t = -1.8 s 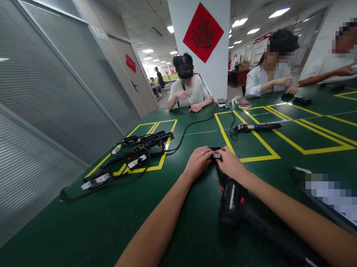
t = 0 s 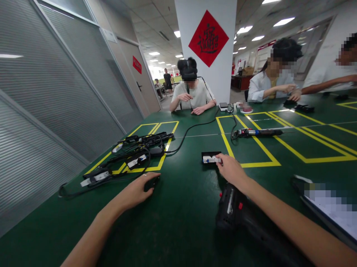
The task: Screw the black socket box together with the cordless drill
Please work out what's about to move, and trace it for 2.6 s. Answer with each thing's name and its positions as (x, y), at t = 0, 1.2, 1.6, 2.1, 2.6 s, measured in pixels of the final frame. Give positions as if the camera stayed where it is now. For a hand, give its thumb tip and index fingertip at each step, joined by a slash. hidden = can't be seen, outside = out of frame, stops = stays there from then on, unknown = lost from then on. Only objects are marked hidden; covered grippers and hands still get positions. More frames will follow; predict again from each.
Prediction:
small black plastic piece: (151, 183) hidden (131, 192) stops
right hand: (217, 163)/(216, 158) (217, 163)/(216, 158) (217, 163)/(216, 158) (217, 161)/(217, 156) (217, 156)/(216, 150)

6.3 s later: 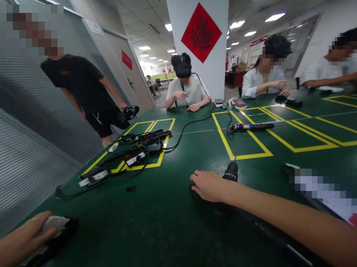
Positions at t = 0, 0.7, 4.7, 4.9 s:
black socket box with white insert: hidden hidden (121, 206) (155, 186)
right hand: (194, 190)/(191, 184) (127, 202)/(126, 189) (121, 211)/(131, 190) (124, 216)/(129, 196)

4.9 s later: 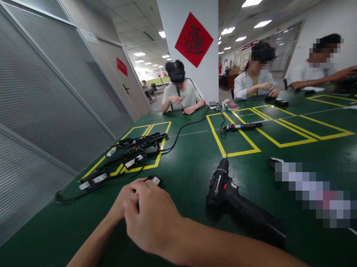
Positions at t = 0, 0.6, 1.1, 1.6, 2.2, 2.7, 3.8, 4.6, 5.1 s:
black socket box with white insert: (153, 183) (196, 156) (197, 154) (197, 154) (197, 153) (197, 153) (202, 154) stops
black cordless drill: (233, 195) (233, 195) (233, 195) (225, 188) (256, 172) (246, 181) stops
left hand: (150, 186)/(151, 180) (198, 157)/(197, 150) (197, 156)/(197, 148) (198, 156)/(198, 148) (198, 156)/(199, 148) (198, 156)/(198, 148) (203, 157)/(202, 150) stops

